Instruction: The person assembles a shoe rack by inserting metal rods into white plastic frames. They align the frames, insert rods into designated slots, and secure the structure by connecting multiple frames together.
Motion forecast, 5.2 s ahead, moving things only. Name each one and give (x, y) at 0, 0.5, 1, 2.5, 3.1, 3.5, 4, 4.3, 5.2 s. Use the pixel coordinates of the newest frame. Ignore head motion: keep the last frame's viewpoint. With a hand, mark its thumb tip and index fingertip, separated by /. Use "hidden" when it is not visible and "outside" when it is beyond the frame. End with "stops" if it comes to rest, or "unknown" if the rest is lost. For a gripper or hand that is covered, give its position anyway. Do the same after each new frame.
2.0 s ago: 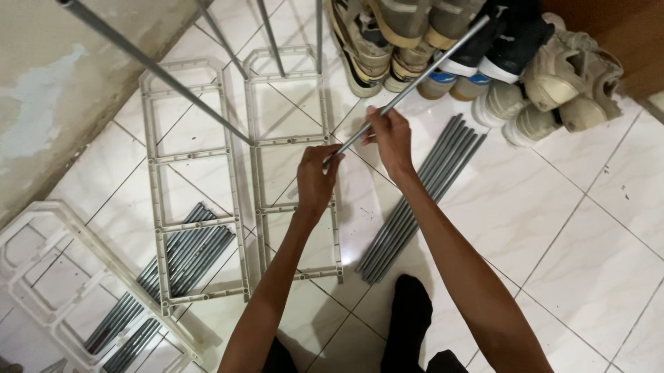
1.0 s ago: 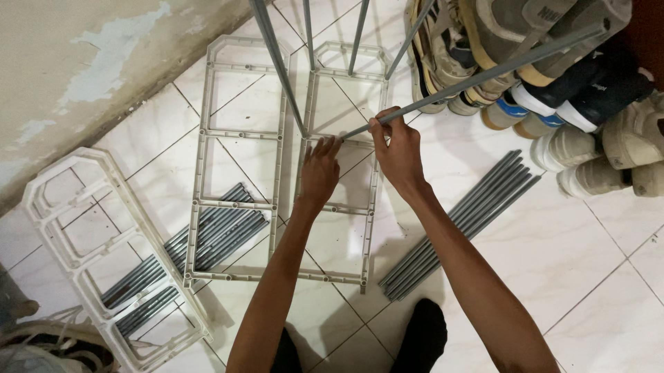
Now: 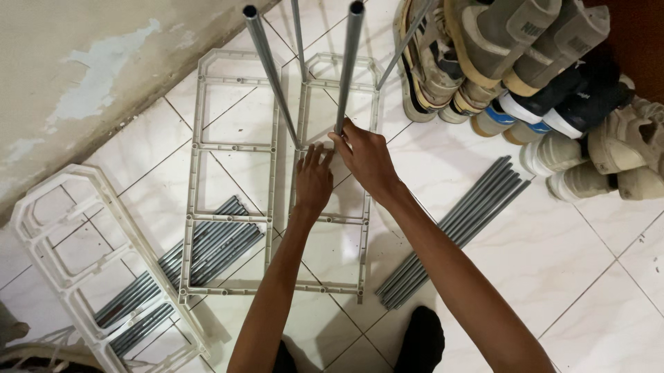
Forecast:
gray metal rod: (348, 73) (368, 93) (362, 95) (348, 87) stops
gray metal rod: hidden hidden hidden (461, 210) (462, 209) (461, 187) (424, 169) (494, 134) (511, 120)
left hand: (326, 172)/(330, 150) (333, 155)/(331, 152) (332, 153)/(331, 155) (449, 218)/(440, 216) (442, 217)/(437, 217) (443, 203)/(435, 199) (402, 182)/(399, 178) (372, 166)/(378, 159) (369, 175)/(363, 145)
right hand: (331, 137)/(340, 134) (332, 142)/(341, 139) (330, 140)/(340, 139) (466, 200)/(469, 196) (468, 198)/(471, 195) (465, 180)/(476, 177) (408, 169)/(402, 181) (430, 145)/(423, 150) (401, 152)/(404, 149)

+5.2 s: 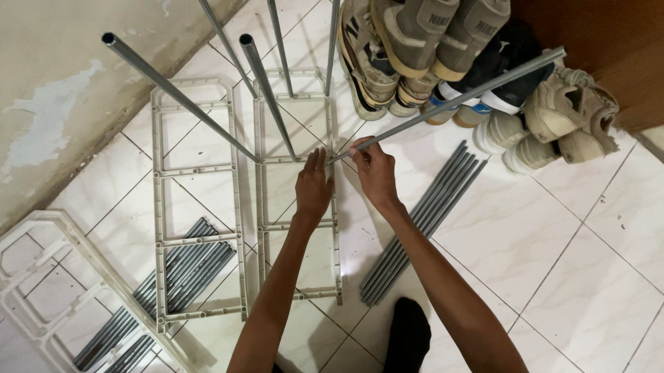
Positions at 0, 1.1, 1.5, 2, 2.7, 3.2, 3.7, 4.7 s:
gray metal rod: (446, 106) (401, 113) (405, 115) (354, 93) (358, 91) (362, 87) (363, 82) (358, 92)
left hand: (331, 177)/(321, 149) (336, 187)/(326, 157) (337, 186)/(326, 157) (336, 186)/(326, 156) (335, 184)/(326, 155) (335, 183)/(327, 155) (335, 178)/(327, 151) (416, 213)/(415, 209)
right hand: (352, 151)/(355, 147) (336, 151)/(339, 148) (336, 152)/(339, 149) (329, 150)/(330, 146) (328, 147)/(333, 144) (325, 145)/(332, 143) (326, 144)/(333, 140) (439, 189)/(441, 188)

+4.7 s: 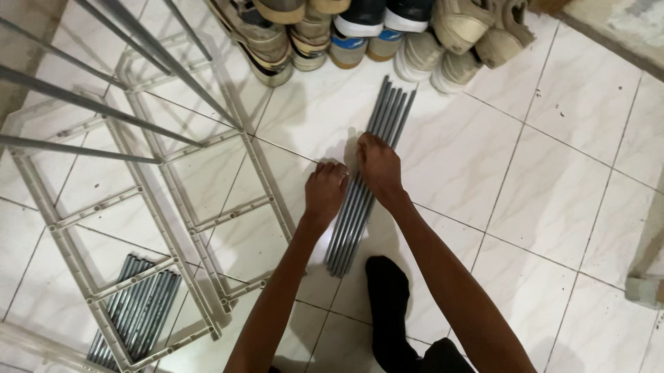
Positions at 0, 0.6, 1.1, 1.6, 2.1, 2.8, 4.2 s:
gray metal rod: (359, 168) (359, 162) (345, 146) (321, 126) (278, 124) (201, 100) (102, 182)
left hand: (346, 177)/(344, 173) (352, 180)/(346, 173) (342, 169)/(336, 166) (308, 162)/(304, 155) (248, 182)/(243, 175) (185, 226)/(177, 218) (191, 245)/(166, 237)
right hand: (360, 146)/(362, 144) (363, 152)/(370, 161) (343, 147)/(353, 151) (311, 132)/(319, 150) (240, 167)/(245, 173) (172, 225)/(176, 218) (135, 249)/(142, 240)

